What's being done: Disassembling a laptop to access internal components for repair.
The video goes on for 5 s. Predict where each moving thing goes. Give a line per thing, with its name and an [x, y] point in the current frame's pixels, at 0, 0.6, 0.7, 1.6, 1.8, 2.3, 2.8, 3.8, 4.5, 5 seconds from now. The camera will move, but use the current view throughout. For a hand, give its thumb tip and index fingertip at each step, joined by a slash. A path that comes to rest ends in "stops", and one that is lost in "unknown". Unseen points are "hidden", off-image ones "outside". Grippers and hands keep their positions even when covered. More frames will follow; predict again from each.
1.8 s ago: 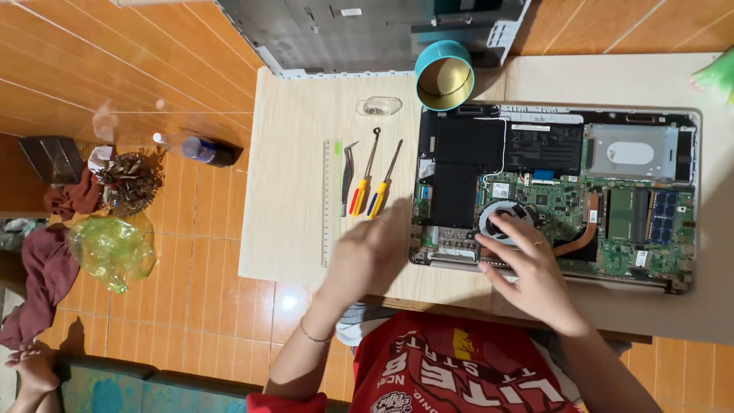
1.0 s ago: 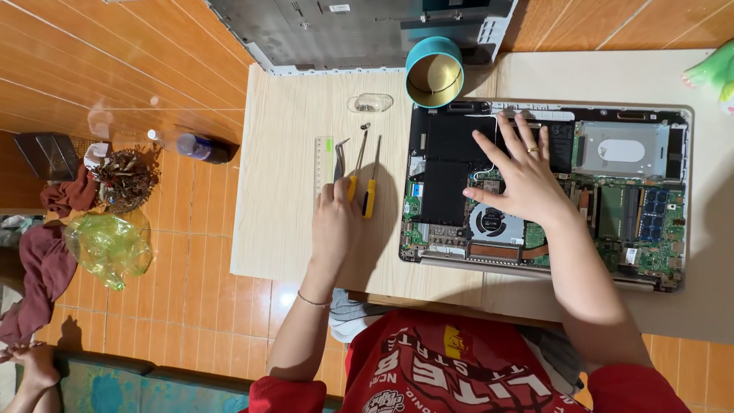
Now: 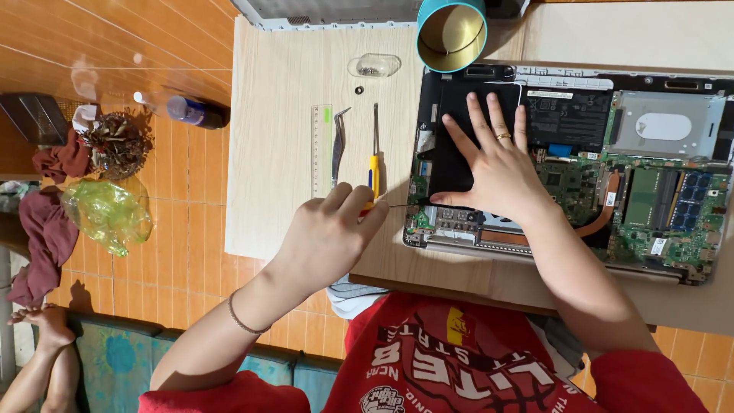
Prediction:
yellow and red screwdriver: [372, 206] [397, 197] [401, 198] hidden hidden hidden hidden hidden hidden hidden
left hand: [357, 221]/[375, 200] [379, 216]/[381, 212] [379, 217]/[382, 211] [389, 226]/[390, 220] [394, 217]/[384, 229] [414, 217]/[414, 205] [416, 207]/[406, 208] [420, 217]/[442, 193] [430, 208]/[422, 204] [413, 207]/[416, 201]

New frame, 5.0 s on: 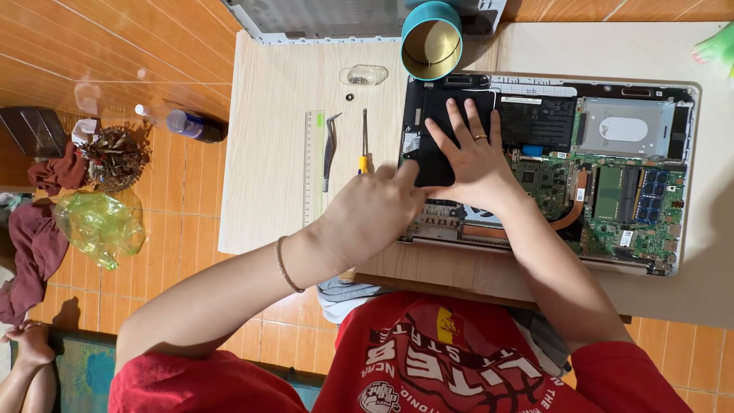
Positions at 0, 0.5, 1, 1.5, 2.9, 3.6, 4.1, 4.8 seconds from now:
yellow and red screwdriver: hidden [401, 204] [356, 201] [365, 189] [381, 167] stops
curved metal tweezers: [329, 150] [329, 150] [329, 150] [329, 150] [398, 178] [325, 197] [366, 213] [372, 212]
left hand: [400, 200]/[403, 195] [388, 198]/[373, 202] [349, 190]/[337, 197] [373, 201]/[365, 195] [387, 181]/[397, 162] [334, 195]/[330, 189] [388, 217]/[380, 207] [385, 214]/[378, 205]
right hand: [423, 199]/[429, 124] [418, 199]/[429, 122] [416, 198]/[427, 122] [417, 200]/[426, 122] [425, 163]/[424, 155] stops

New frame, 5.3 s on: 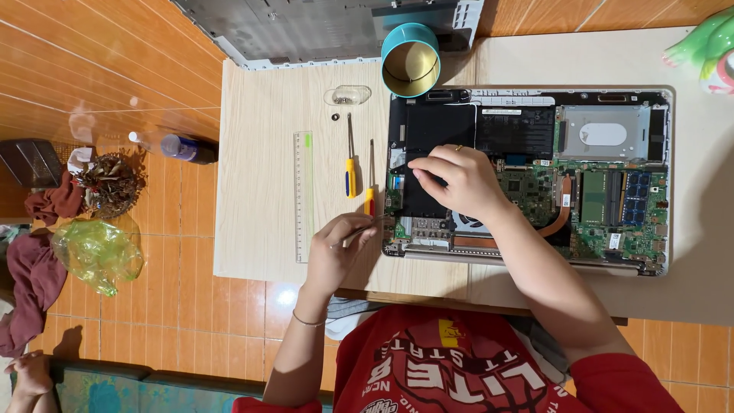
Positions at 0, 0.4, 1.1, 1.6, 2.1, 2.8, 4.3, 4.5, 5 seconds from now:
curved metal tweezers: [358, 233] [355, 221] [358, 220] [363, 214] [351, 194] [338, 144] [333, 183] stops
left hand: [374, 231]/[367, 224] [374, 221]/[368, 214] [377, 221]/[371, 212] [381, 218]/[374, 210] [372, 198]/[368, 199] [364, 148]/[367, 153] [375, 237]/[377, 210] [403, 247]/[400, 223] [416, 249]/[393, 218]
right hand: [416, 171]/[415, 167] [415, 172]/[414, 169] [416, 174]/[414, 170] [416, 175]/[413, 171] [416, 173]/[415, 172] [416, 177]/[415, 173] [586, 184]/[593, 173] [662, 216]/[686, 209] [647, 232]/[667, 220]

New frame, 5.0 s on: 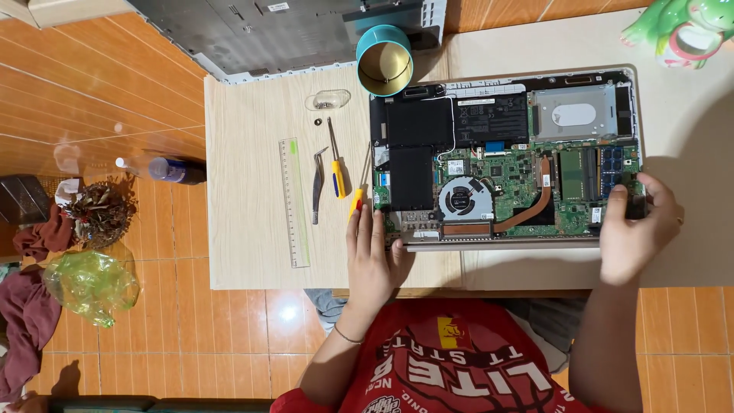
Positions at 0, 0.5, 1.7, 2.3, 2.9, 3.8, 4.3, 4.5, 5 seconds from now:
yellow and red screwdriver: [361, 189] [361, 189] [361, 189] [361, 189] [353, 191] [369, 202] [369, 198] [370, 194] hidden
round teal tin: [384, 61] [384, 61] [271, 92] [264, 95] stops
laptop with exposed internals: [508, 162] [507, 161] [498, 123] stops
left hand: [399, 240]/[374, 212] [420, 252]/[384, 211] [252, 99]/[251, 95] [268, 128]/[253, 117] [355, 210]/[349, 192] [362, 208]/[363, 195] [374, 211]/[376, 188] [367, 207]/[379, 184] [426, 186]/[404, 200]
right hand: [619, 203]/[635, 189] [619, 201]/[631, 190] [468, 231]/[478, 167] [466, 230]/[478, 165] [476, 125]/[476, 109] [457, 150]/[460, 114] [455, 162]/[459, 115] [457, 164]/[461, 115] [458, 166]/[465, 115]

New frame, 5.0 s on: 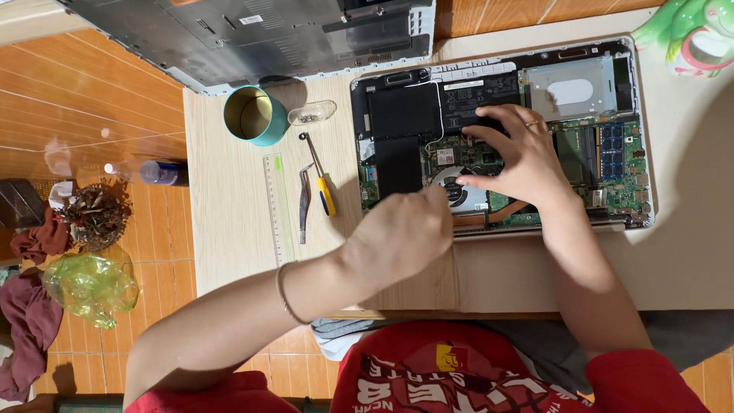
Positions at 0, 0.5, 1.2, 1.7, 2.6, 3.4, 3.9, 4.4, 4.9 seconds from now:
left hand: [426, 212]/[403, 226] [427, 218]/[418, 211] [421, 222]/[429, 198] [410, 228]/[435, 200] [407, 213]/[407, 217] [409, 200]/[423, 180] [404, 218]/[412, 192] [406, 204]/[407, 205] [419, 210]/[403, 209]
right hand: [460, 183]/[468, 130] [461, 182]/[470, 130] [461, 179]/[471, 127] [461, 181]/[471, 127] [463, 178]/[471, 127] [464, 176]/[470, 126] [466, 177]/[472, 124] [471, 167]/[480, 116] [464, 169]/[474, 119]

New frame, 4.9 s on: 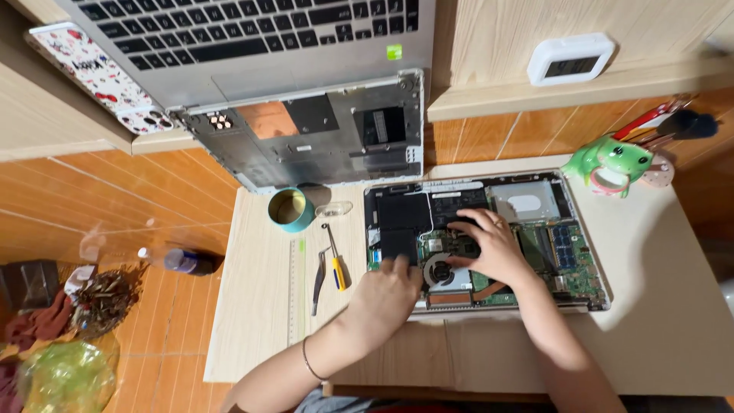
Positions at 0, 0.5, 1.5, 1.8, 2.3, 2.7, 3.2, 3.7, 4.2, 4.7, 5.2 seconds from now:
curved metal tweezers: [320, 279] [320, 279] [320, 279] [320, 279] [310, 278] [295, 296] [293, 295] [324, 273] [323, 270] [301, 221] [297, 236]
left hand: [412, 289]/[399, 287] [401, 282]/[380, 291] [350, 302]/[342, 302] [327, 298]/[322, 290] [312, 283]/[305, 289] [286, 296]/[299, 278] [307, 290]/[304, 289] [334, 271]/[331, 265] [332, 266]/[330, 268] [316, 220]/[315, 220] [307, 232]/[304, 229]

